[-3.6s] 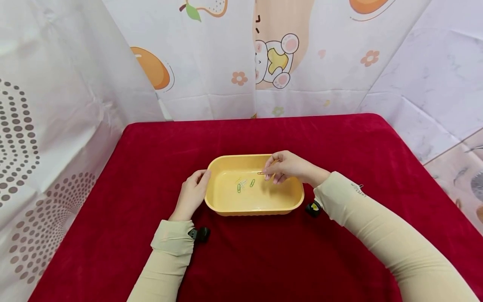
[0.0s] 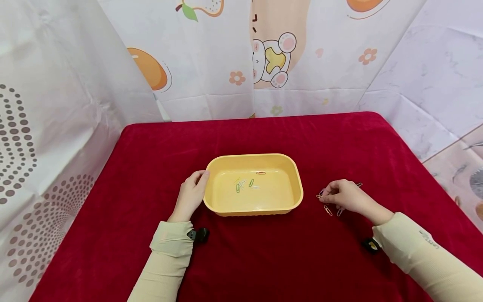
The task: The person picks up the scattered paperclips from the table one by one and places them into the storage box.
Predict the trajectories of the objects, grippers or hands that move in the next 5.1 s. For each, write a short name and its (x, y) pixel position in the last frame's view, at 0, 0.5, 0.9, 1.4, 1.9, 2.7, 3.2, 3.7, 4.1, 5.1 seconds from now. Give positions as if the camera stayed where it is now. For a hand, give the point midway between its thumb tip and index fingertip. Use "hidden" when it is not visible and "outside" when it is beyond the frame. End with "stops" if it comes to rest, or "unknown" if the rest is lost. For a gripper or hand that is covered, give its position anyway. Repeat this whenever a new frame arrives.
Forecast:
yellow paperclip: (320, 196) (317, 195) (316, 187) (310, 178) (294, 174) (268, 177) (267, 177) (267, 192) stops
right hand: (322, 203) (319, 200) (313, 190) (308, 181) (292, 176) (266, 177) (265, 176) (275, 170) (295, 165) (324, 179)

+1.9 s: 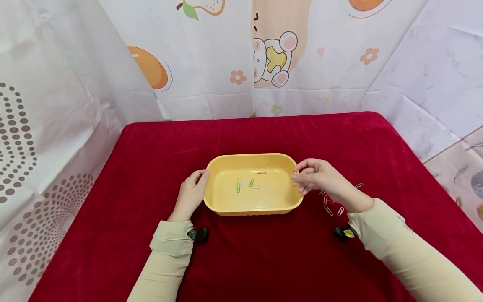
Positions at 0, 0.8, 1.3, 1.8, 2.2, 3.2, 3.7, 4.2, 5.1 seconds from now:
yellow paperclip: (294, 174) (268, 177) (267, 177) (268, 192) stops
right hand: (292, 176) (267, 177) (266, 176) (276, 170) (296, 165) (324, 179) (327, 189) (327, 194) (325, 186)

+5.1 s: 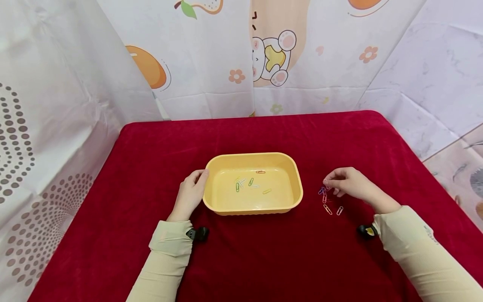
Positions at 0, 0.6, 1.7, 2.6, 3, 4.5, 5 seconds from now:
pale white paperclip: (325, 185) (318, 176) (292, 169) (282, 163) (275, 179) stops
right hand: (325, 185) (318, 176) (292, 165) (281, 161) (285, 159) (320, 186) (322, 192)

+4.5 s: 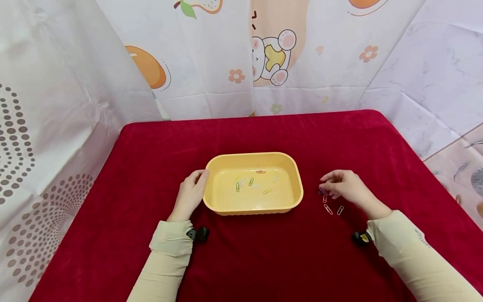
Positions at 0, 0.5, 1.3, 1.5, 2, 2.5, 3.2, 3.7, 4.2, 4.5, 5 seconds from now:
pink paperclip: hidden (326, 189) (321, 184) (319, 180) (313, 168) (291, 163) (258, 173) (250, 181) (248, 187) (250, 194) (250, 194)
right hand: (320, 186) (322, 192) (319, 186) (319, 183) (314, 168) (290, 160) (256, 171) (248, 182) (246, 186) (246, 185) (261, 172)

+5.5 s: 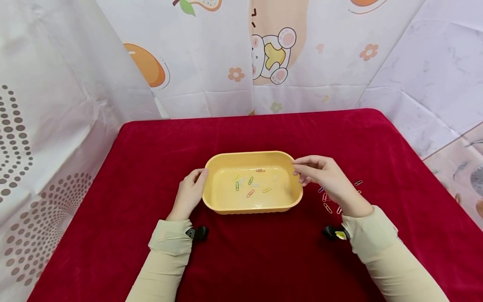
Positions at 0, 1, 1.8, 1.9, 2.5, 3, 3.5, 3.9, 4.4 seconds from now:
blue paperclip: (321, 190) (321, 190) (321, 190) (319, 189) (313, 182) (302, 171) (281, 163) (262, 162) (246, 158)
right hand: (292, 167) (317, 188) (320, 193) (319, 192) (314, 184) (302, 169) (280, 161) (260, 158) (243, 154)

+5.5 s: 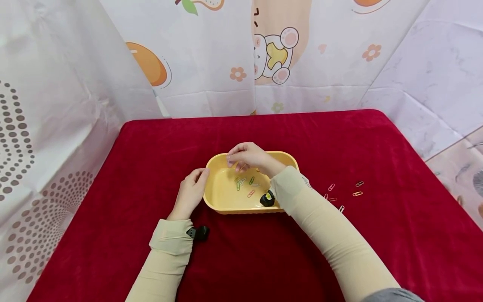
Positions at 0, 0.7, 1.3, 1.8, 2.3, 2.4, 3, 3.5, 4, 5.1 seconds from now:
blue paperclip: (229, 163) (224, 169) (223, 179) stops
right hand: (224, 159) (221, 163) (228, 142) (256, 134) (288, 143) (293, 146) (309, 166) (322, 178) (328, 186) (330, 189)

